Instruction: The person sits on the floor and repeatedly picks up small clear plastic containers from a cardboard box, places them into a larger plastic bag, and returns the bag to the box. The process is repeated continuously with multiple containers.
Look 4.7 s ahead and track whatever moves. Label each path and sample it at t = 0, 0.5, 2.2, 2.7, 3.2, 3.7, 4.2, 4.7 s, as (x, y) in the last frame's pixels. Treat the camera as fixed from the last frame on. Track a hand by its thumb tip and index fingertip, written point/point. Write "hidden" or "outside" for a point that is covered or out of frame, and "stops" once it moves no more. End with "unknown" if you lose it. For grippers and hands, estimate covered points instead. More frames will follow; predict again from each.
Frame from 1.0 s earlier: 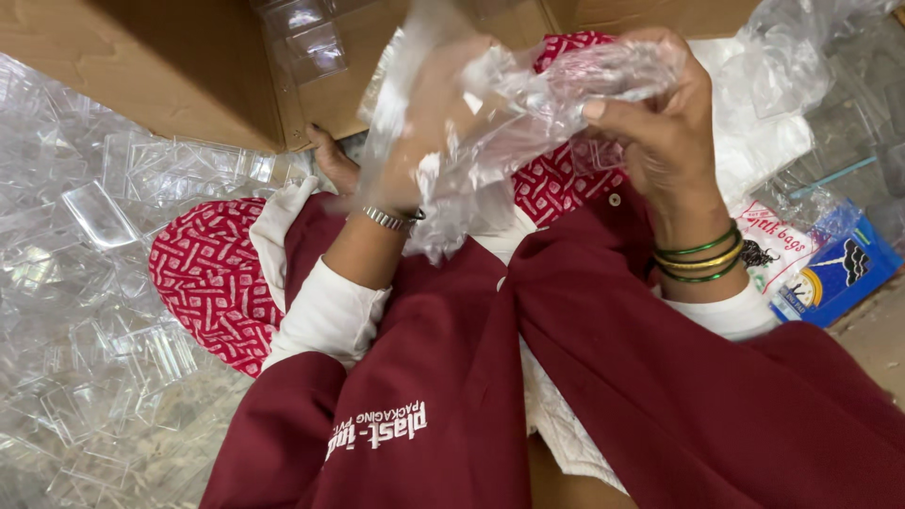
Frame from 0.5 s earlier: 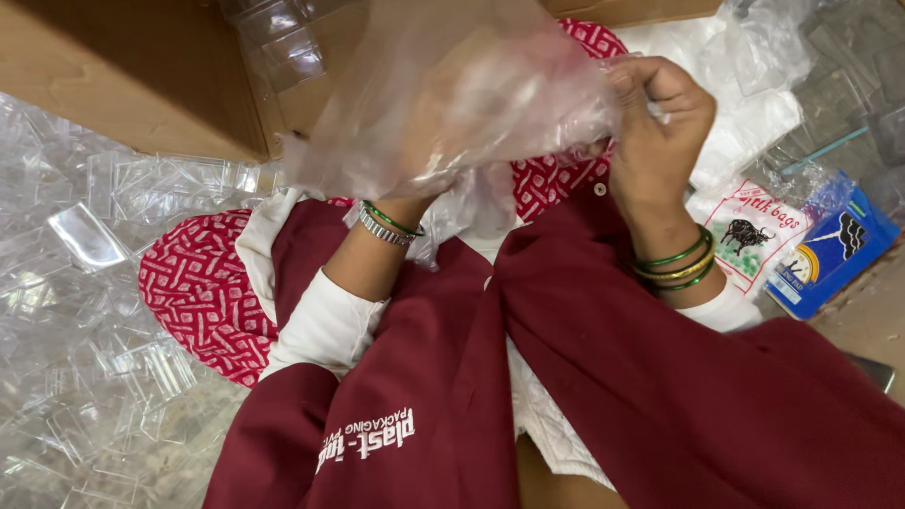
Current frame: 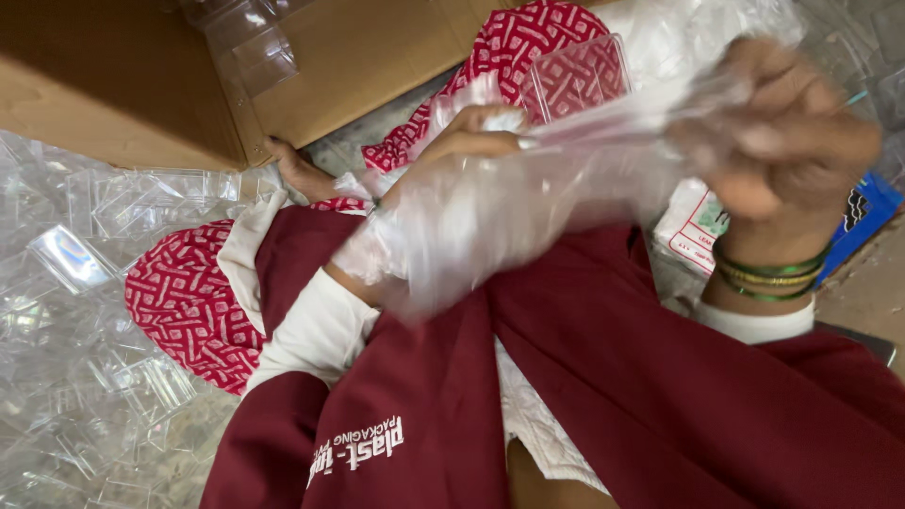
bundle of white plastic bags: (445, 141) (476, 159) (381, 128) (371, 135) (362, 142) (379, 143) (397, 166) (408, 156)
clear plastic bag: (537, 191) (581, 84) hidden hidden hidden hidden hidden hidden
small clear plastic container: (577, 79) (598, 87) hidden hidden hidden hidden hidden hidden
left hand: (506, 108)/(514, 120) (525, 73)/(529, 93) (223, 23)/outside unknown
right hand: (735, 89)/(734, 102) (641, 66)/(643, 52) (405, 128)/(392, 118) unknown

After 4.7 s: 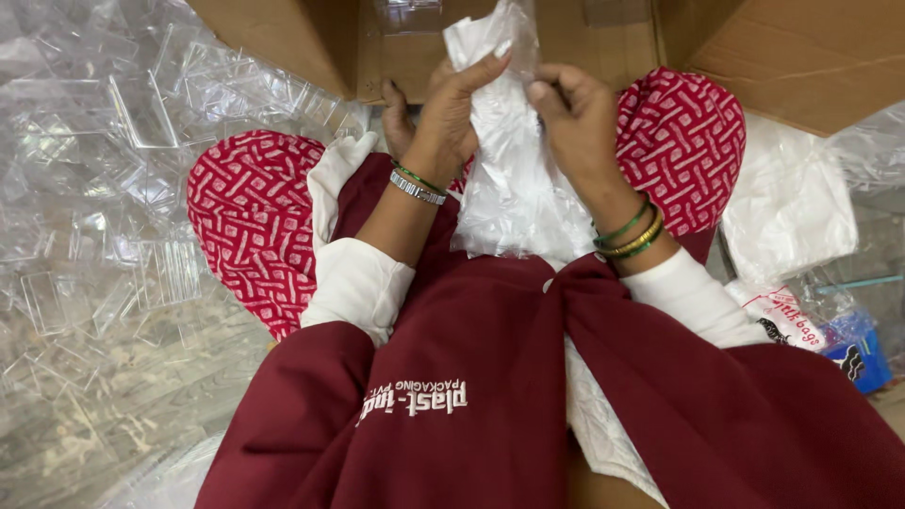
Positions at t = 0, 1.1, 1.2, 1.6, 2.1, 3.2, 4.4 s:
bundle of white plastic bags: (509, 163) (521, 164) (525, 150) (514, 151) (491, 163) (522, 217) (458, 151)
clear plastic bag: hidden (628, 63) (604, 76) (540, 58) (540, 72) (586, 218) hidden
left hand: (498, 62)/(503, 43) (543, 48)/(552, 54) (545, 21)/(555, 27) (503, 18)/(498, 42) (503, 19)/(507, 20) (594, 168)/(598, 160) (444, 61)/(459, 64)
right hand: (529, 91)/(526, 79) outside outside (589, 11)/outside (605, 29)/outside (695, 190)/(673, 163) unknown

